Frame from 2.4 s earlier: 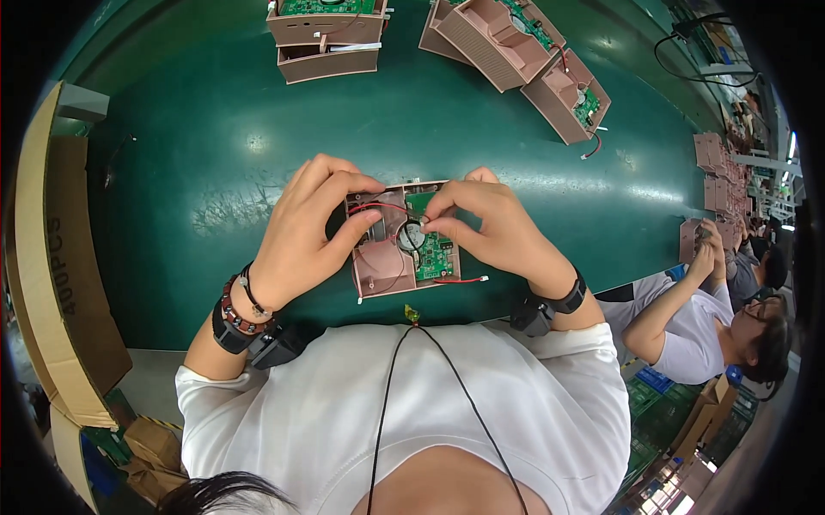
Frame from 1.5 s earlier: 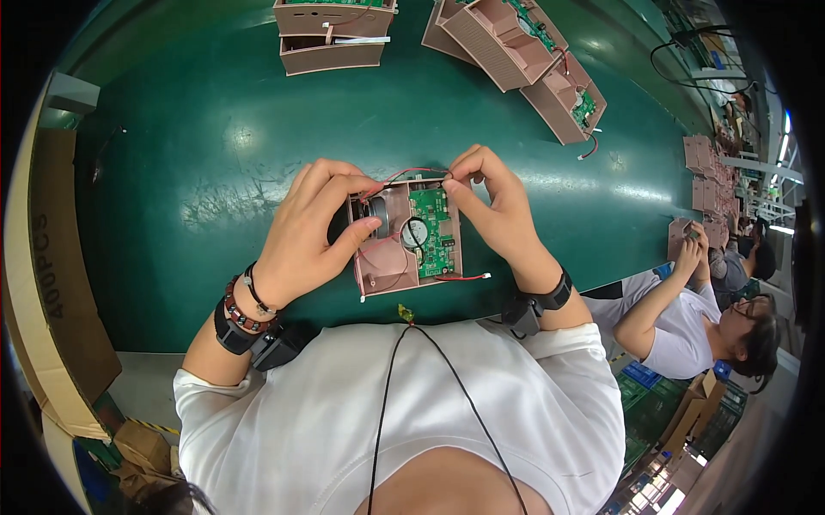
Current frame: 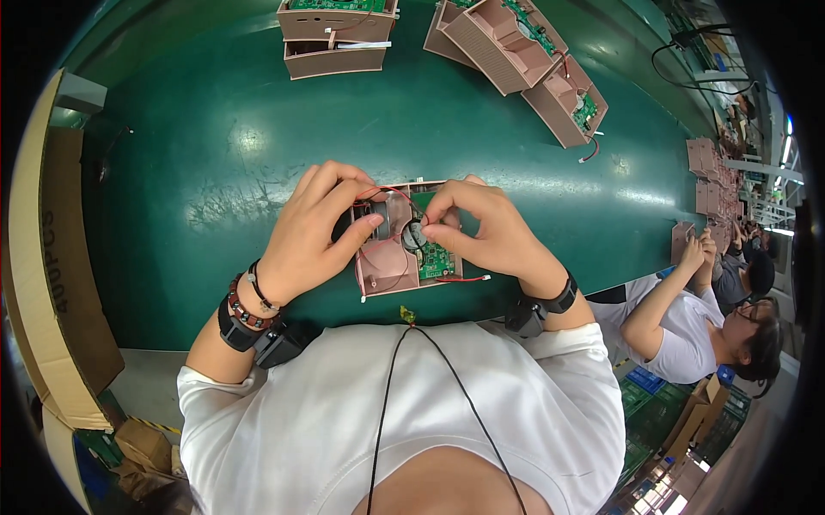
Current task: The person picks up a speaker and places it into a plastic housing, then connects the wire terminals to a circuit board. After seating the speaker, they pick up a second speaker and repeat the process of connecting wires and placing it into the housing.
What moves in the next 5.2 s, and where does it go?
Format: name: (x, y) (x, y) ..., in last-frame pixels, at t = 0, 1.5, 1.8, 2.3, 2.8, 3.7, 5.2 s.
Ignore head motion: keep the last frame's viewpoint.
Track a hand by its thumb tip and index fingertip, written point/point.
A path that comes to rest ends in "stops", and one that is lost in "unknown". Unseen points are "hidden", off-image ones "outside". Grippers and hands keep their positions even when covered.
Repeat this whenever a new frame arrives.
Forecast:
red and black speaker wire: (401, 193) (401, 187) (399, 184) (396, 185) (395, 186) (392, 184) (420, 184)
right hand: (423, 238)/(433, 226) (420, 214)/(428, 206) (421, 212)/(430, 207) (420, 213)/(431, 208) (419, 211)/(429, 201) (421, 204)/(427, 204) (425, 198)/(430, 188)

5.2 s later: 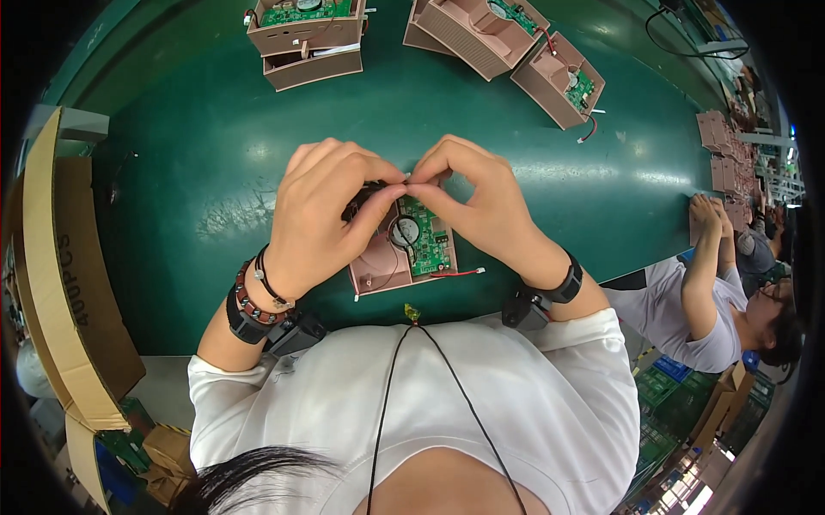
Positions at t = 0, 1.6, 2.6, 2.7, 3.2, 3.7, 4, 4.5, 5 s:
red and black speaker wire: (404, 182) (383, 185) (387, 181) (387, 180) (388, 209) (387, 197) (390, 202) (387, 169) (386, 177)
left hand: (393, 189)/(388, 182) (325, 205)/(335, 179) (338, 216)/(348, 191) (341, 216)/(350, 189) (362, 221)/(369, 209) (353, 213)/(358, 195) (343, 208)/(346, 189) (342, 209)/(342, 189) (349, 211)/(349, 183)
right hand: (411, 195)/(415, 184) (420, 208)/(429, 200) (419, 210)/(432, 201) (419, 210)/(432, 201) (415, 209)/(412, 205) (414, 220)/(418, 209) (412, 242)/(413, 233) (419, 201)/(419, 193) (416, 201)/(422, 196)

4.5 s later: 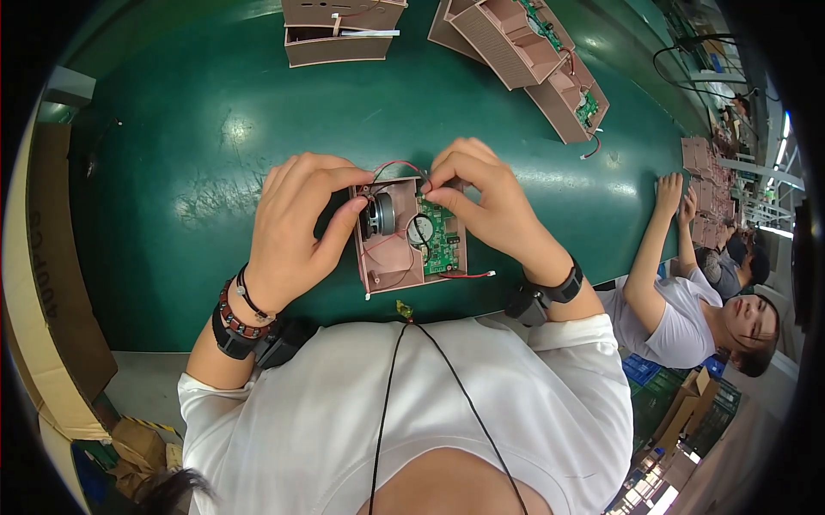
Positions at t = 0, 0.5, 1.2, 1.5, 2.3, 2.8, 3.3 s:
red and black speaker wire: (401, 162) (397, 171) (393, 175) (392, 180) (398, 170) (395, 177) (394, 179)

